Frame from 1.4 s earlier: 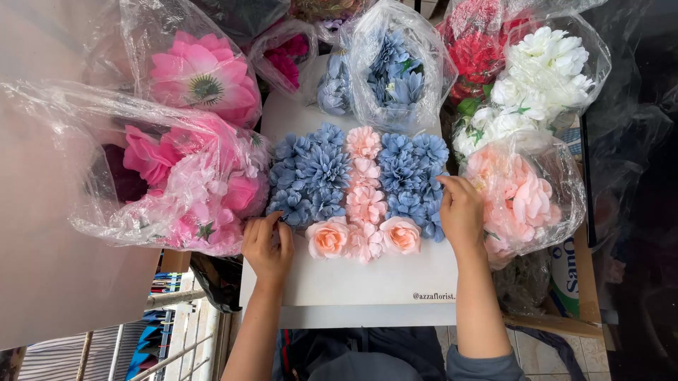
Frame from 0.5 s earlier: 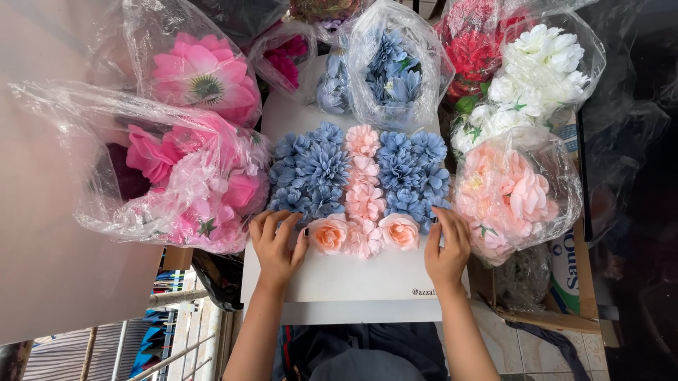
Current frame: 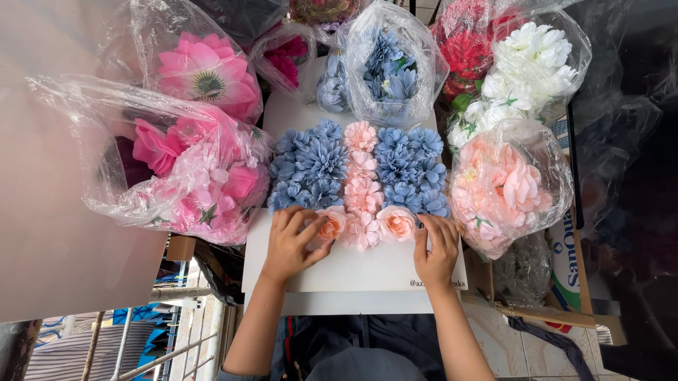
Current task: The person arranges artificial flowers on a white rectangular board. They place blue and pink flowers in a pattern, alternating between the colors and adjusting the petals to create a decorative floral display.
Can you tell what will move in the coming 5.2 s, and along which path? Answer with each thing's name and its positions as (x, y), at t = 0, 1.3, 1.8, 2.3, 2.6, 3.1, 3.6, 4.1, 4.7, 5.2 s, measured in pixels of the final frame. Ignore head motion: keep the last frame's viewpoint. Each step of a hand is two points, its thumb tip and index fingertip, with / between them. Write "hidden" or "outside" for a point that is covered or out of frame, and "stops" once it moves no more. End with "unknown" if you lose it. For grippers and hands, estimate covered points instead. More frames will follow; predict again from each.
peach rose with orange center: (329, 225) (328, 224) (321, 225) (292, 228) (258, 237) (272, 225) (293, 197) (286, 193) stops
blue fabric flower: (286, 197) (286, 197) (286, 197) (286, 197) (286, 197) (303, 191) (322, 216) (311, 218) (313, 223) (314, 223)
left hand: (332, 237)/(325, 223) (334, 238)/(327, 234) (325, 241)/(321, 227) (299, 241)/(294, 238) (272, 247)/(258, 244) (278, 238)/(272, 231) (293, 213)/(289, 210) (287, 209)/(281, 202) (270, 206)/(277, 199) (272, 211)/(275, 207)
right hand: (425, 224)/(418, 216) (424, 229)/(416, 220) (427, 229)/(419, 219) (366, 225)/(362, 216) (309, 221)/(291, 206) (319, 199)/(314, 195) (326, 229)/(323, 222) (318, 228)/(311, 228) (320, 234)/(312, 232) (390, 237)/(388, 226)

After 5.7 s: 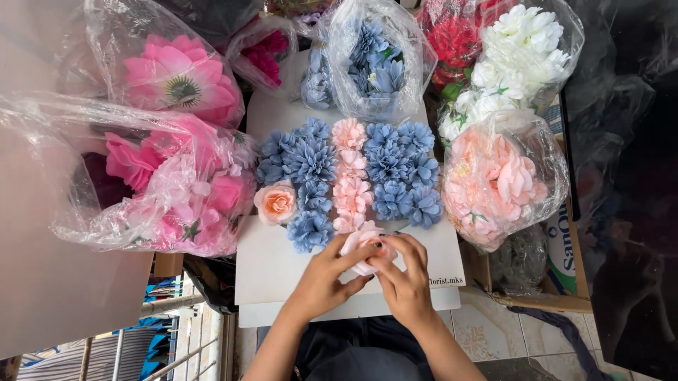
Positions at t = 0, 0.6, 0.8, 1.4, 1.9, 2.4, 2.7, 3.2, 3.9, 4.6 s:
pale peach rose: (368, 248) (355, 241) (379, 245) (428, 191) (428, 192) (425, 200) stops
blue fabric flower: (424, 206) (433, 203) (443, 212) (452, 219) (454, 216) (436, 225) (401, 222) (384, 224) (381, 230) (381, 230)
left hand: (366, 277)/(377, 248) (357, 260)/(356, 250) (380, 259)/(377, 249) (424, 205)/(420, 209) (425, 212)/(426, 199) (407, 214)/(411, 208) (332, 241)/(338, 242) (329, 240)/(337, 242) (352, 238)/(351, 226) (326, 255)/(319, 235)
right hand: (383, 260)/(372, 257) (446, 223)/(436, 215) (455, 233)/(450, 223) (460, 235)/(462, 233) (458, 230)/(465, 228) (429, 234)/(440, 235) (409, 233)/(400, 233) (396, 235)/(387, 236) (377, 248)/(374, 234) (376, 257)/(371, 237)

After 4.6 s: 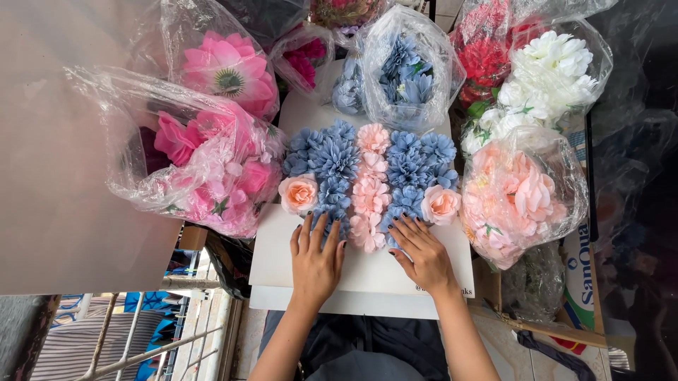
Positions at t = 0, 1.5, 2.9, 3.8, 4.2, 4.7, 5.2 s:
left hand: (342, 241)/(338, 222) (323, 225)/(314, 227) (329, 225)/(321, 224) (334, 224)/(332, 218) (330, 222)/(325, 211) (323, 222)/(320, 215) (323, 216)/(320, 216)
right hand: (389, 249)/(387, 229) (355, 251)/(372, 208) (357, 247)/(370, 212) stops

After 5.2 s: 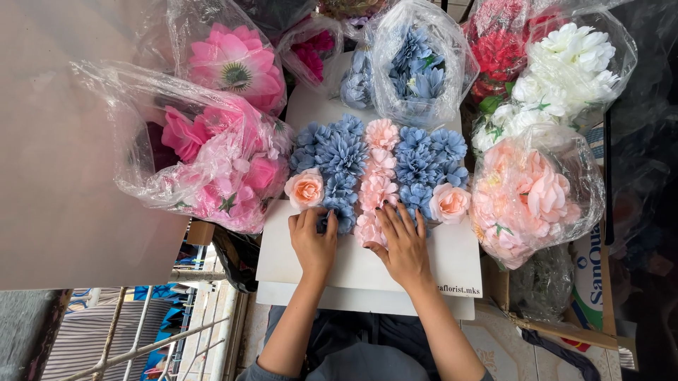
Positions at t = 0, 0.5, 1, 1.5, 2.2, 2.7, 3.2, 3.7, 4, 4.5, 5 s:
left hand: (329, 215)/(325, 215) (325, 216)/(318, 213) (332, 222)/(326, 217) (323, 220)/(327, 215) (353, 216)/(328, 195) (356, 201)/(344, 173) (368, 187)/(347, 181) (328, 217)/(329, 210) (365, 228)/(363, 214) (388, 219)/(381, 206) (379, 223)/(375, 221)
right hand: (363, 245)/(377, 211) (363, 245)/(376, 210) (362, 245)/(376, 210) (361, 245)/(373, 213) (359, 244)/(371, 210) (363, 242)/(377, 208) (363, 242)/(375, 211) (375, 237)/(385, 221) (387, 229)/(399, 211) (389, 224)/(403, 204) (391, 221)/(417, 200)

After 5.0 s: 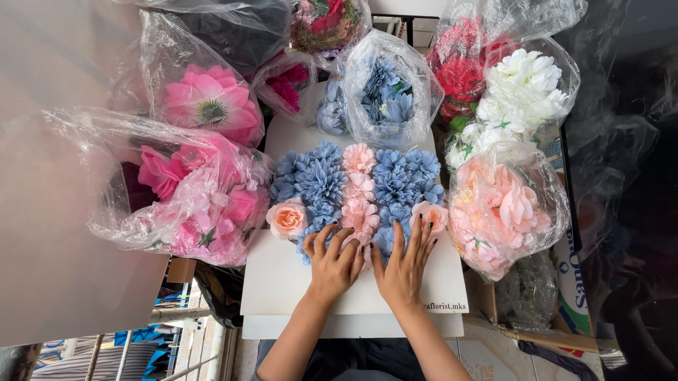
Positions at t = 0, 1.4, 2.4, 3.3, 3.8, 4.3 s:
left hand: (360, 248)/(357, 246) (389, 225)/(385, 218) (389, 213)/(381, 217) (399, 230)/(394, 222) (403, 236)/(397, 224) (380, 253)/(368, 230)
right hand: (372, 244)/(396, 221) (412, 248)/(419, 229) (407, 250)/(415, 232) (415, 253)/(420, 232) (410, 251)/(414, 234) (410, 253)/(412, 235)

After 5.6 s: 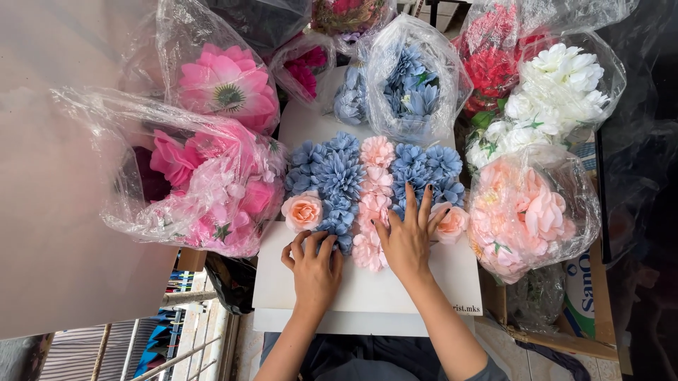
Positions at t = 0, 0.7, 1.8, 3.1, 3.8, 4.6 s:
blue fabric flower: (420, 243) (420, 243) (461, 242) (380, 214) stops
light pink ruffled flower: (374, 212) (376, 238) (415, 248) (410, 248) stops
left hand: (333, 248)/(334, 240) (382, 257)/(381, 238) (406, 248)/(405, 239) (369, 216)/(366, 217) (365, 227)/(367, 216) (361, 225)/(365, 217)
right hand: (376, 220)/(390, 215) (404, 242)/(395, 244) (465, 250)/(467, 255) (415, 242)/(415, 239) (427, 241)/(426, 239) (413, 220)/(412, 215)

